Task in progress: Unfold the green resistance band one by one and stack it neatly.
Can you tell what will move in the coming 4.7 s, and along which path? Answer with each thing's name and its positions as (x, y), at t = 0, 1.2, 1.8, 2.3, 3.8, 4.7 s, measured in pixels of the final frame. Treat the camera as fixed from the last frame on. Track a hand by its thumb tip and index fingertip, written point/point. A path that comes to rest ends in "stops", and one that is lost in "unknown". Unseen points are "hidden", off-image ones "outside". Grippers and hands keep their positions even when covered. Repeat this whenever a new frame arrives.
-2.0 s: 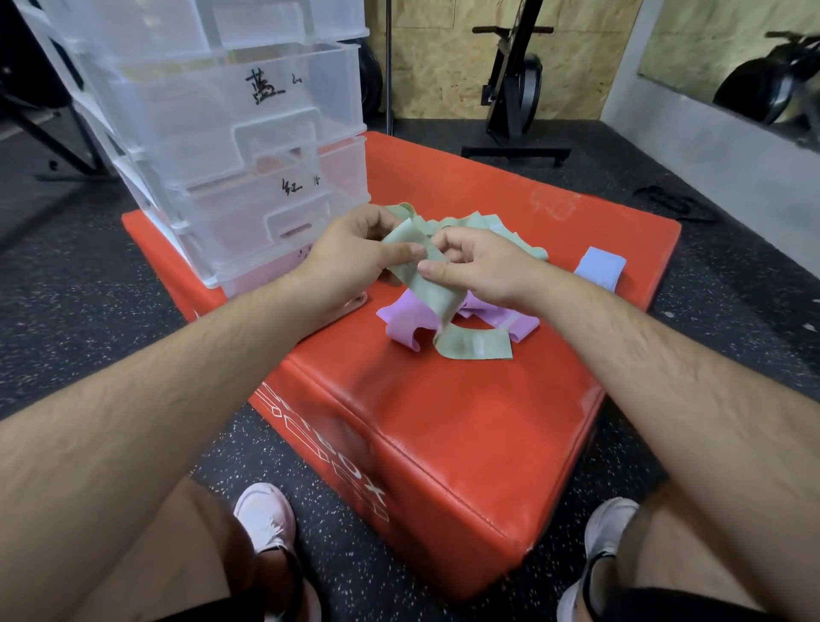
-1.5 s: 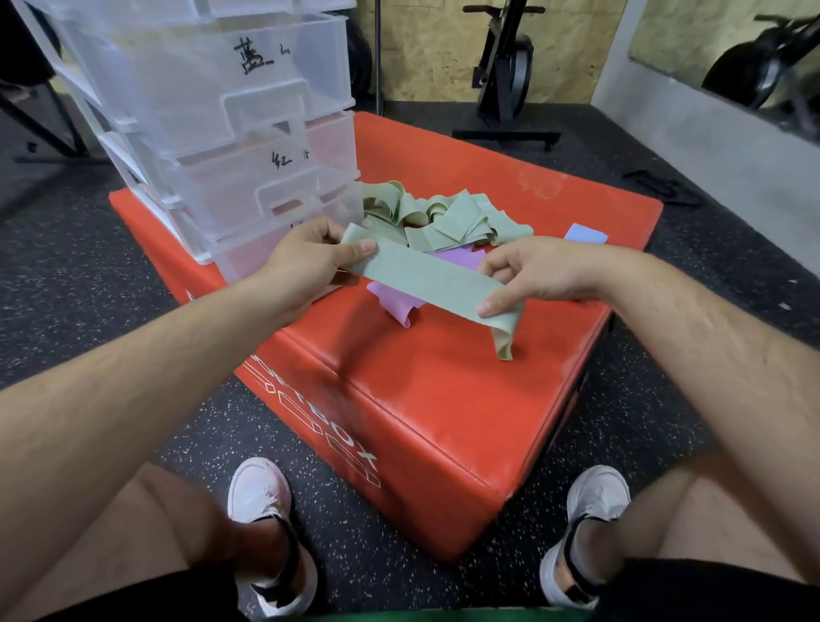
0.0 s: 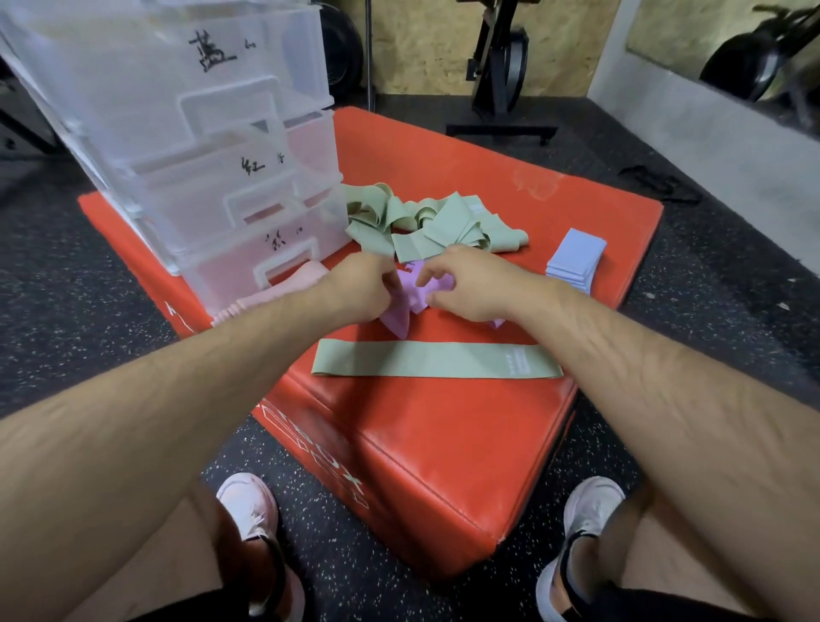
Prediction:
green resistance band: hidden (451, 214) (433, 193) (406, 187) (434, 355) (434, 357)
left hand: (387, 295)/(396, 293) (452, 191)/(447, 195) (425, 168)/(412, 174) (349, 142)/(342, 144) (342, 346)/(336, 329) (363, 378)/(368, 356)
right hand: (426, 297)/(418, 284) (457, 194)/(464, 179) (436, 201)/(438, 195) (454, 216)/(458, 220) (531, 353)/(515, 343) (518, 383)/(504, 353)

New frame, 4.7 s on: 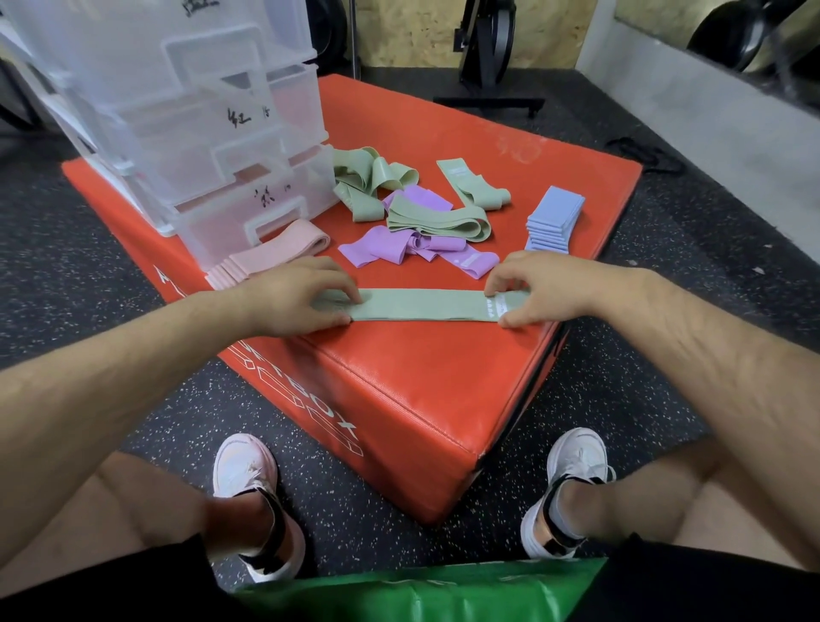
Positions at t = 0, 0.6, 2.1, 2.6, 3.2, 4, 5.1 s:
green resistance band: (438, 218) (434, 217) (405, 147) (412, 153) (427, 261) (422, 303) (422, 302)
left hand: (354, 322)/(357, 304) (425, 232)/(425, 208) (343, 111)/(350, 114) (320, 126)/(328, 117) (330, 240)/(336, 234) (351, 328)/(364, 297) (396, 231)/(402, 223)
right hand: (499, 325)/(486, 299) (454, 224)/(442, 222) (475, 178)/(470, 179) (500, 154)/(490, 147) (524, 249)/(517, 242) (507, 326)/(493, 299) (446, 214)/(434, 199)

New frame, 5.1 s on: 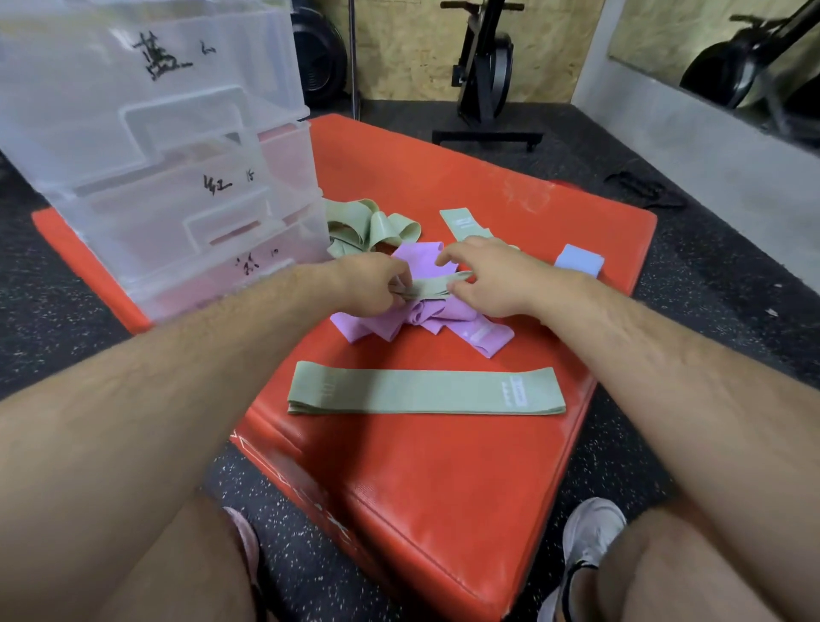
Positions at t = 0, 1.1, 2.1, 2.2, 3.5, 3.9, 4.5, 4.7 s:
green resistance band: (430, 287) (419, 249) (432, 329) (428, 349) (430, 390) stops
left hand: (397, 298)/(404, 287) (398, 226)/(386, 230) (325, 313)/(312, 302) (325, 336)/(314, 323) (360, 413)/(368, 377) (464, 298)/(465, 267) (464, 257)/(461, 238) (465, 250)/(460, 234)
right hand: (454, 283)/(439, 263) (437, 260)/(441, 256) (545, 331)/(533, 316) (541, 348)/(527, 329) (514, 415)/(495, 376) (486, 298)/(474, 281) (463, 261)/(472, 256) (481, 262)/(493, 256)

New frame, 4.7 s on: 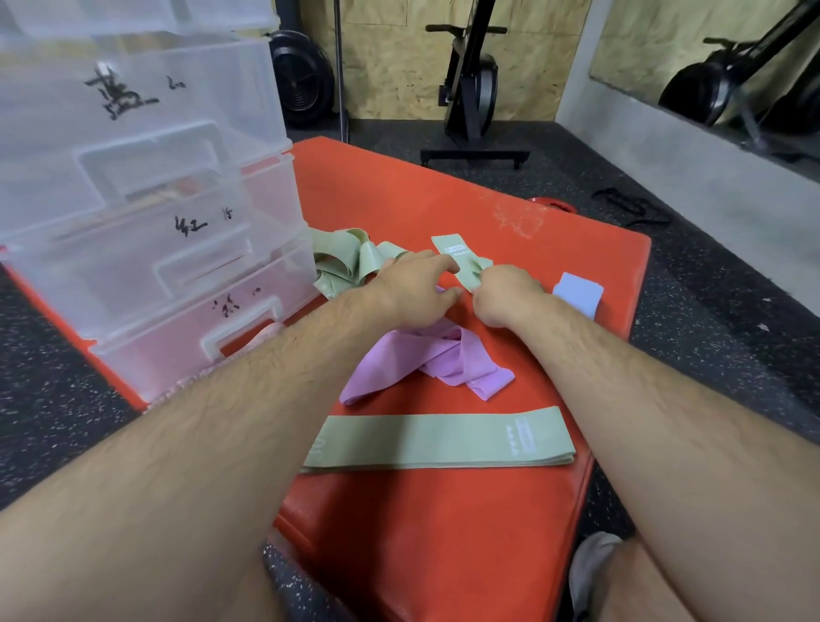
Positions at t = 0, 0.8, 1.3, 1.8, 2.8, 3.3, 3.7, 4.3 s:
green resistance band: (463, 262) (434, 309) (427, 324) (417, 324) (420, 331) (414, 330) (392, 284) (426, 372)
left hand: (460, 284)/(454, 265) (433, 171)/(400, 98) (429, 260)/(434, 206) (413, 216)/(414, 219) (390, 211)/(382, 244) (390, 238)/(388, 237) (317, 218)/(313, 222) (282, 362)/(268, 360)
right hand: (476, 293)/(488, 285) (461, 222)/(461, 211) (454, 240)/(446, 228) (431, 250)/(433, 238) (404, 243)/(394, 246) (387, 258)/(390, 268) (422, 327)/(425, 307) (552, 373)/(547, 350)

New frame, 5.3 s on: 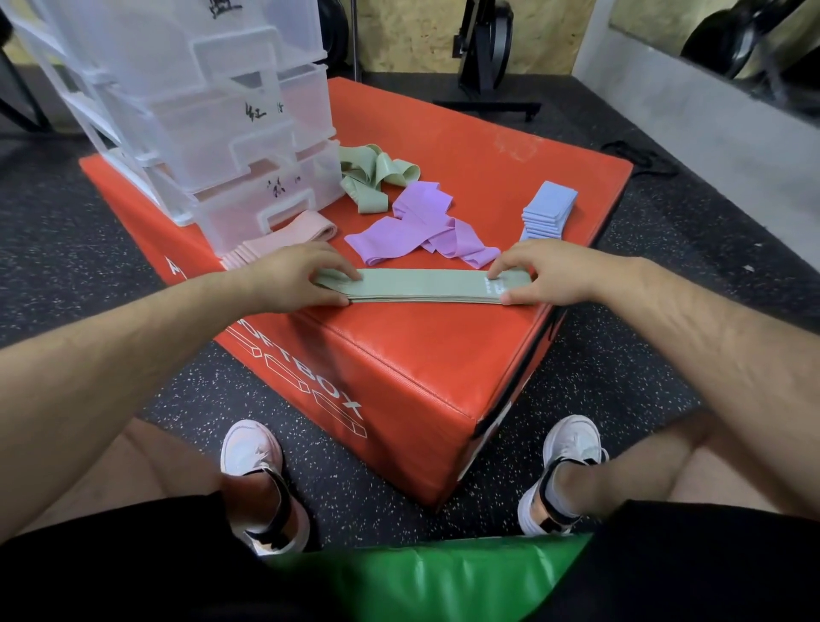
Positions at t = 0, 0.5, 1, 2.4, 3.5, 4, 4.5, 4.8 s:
green resistance band: (364, 191) (364, 191) (369, 192) (406, 167) (401, 168) (425, 232) (422, 282) (426, 282)
left hand: (349, 307)/(361, 278) (380, 261)/(378, 233) (378, 206)/(369, 196) (403, 117)/(392, 124) (312, 111)/(305, 122) (318, 211)/(308, 210) (323, 267)/(323, 260) (359, 294)/(358, 271)
right hand: (503, 300)/(489, 278) (451, 253)/(443, 235) (389, 198)/(384, 200) (418, 128)/(414, 131) (455, 201)/(455, 190) (525, 241)/(521, 226) (510, 281)/(505, 278) (504, 298)/(500, 279)

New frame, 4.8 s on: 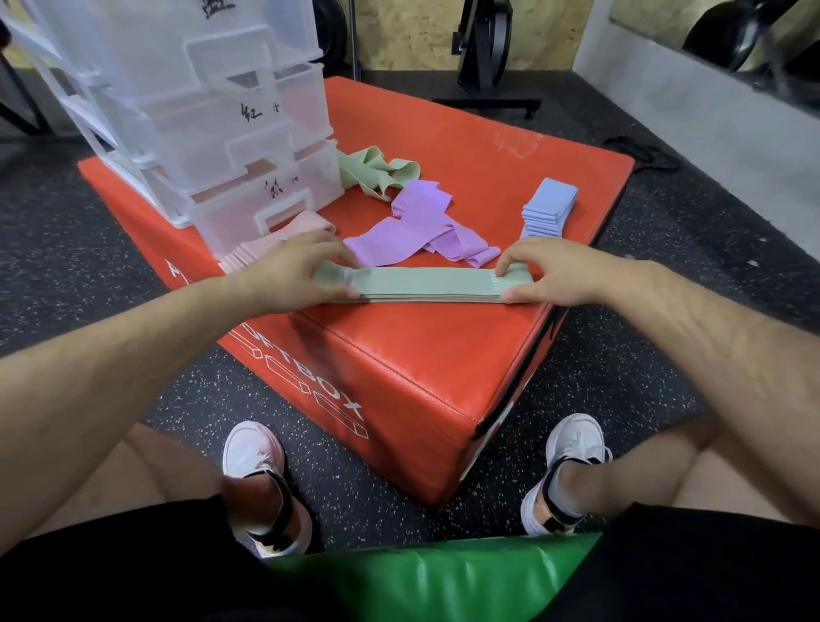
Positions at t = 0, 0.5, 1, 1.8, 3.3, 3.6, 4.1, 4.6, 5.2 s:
green resistance band: (378, 172) (378, 172) (378, 172) (391, 168) (379, 182) (352, 154) (358, 125) (380, 122) (376, 127)
left hand: (358, 295)/(356, 272) (370, 285)/(366, 261) (388, 213)/(380, 200) (381, 172)/(380, 180) (369, 116)/(366, 125) (312, 86)/(311, 91) (270, 55)/(273, 60) (276, 59)/(279, 67) (307, 78)/(310, 88)
right hand: (504, 297)/(500, 278) (488, 269)/(487, 258) (413, 197)/(405, 210) (415, 186)/(405, 191) (373, 142)/(362, 125) (352, 159)/(353, 155) (409, 135)/(406, 142) (412, 124)/(412, 127) (413, 133)/(400, 119)

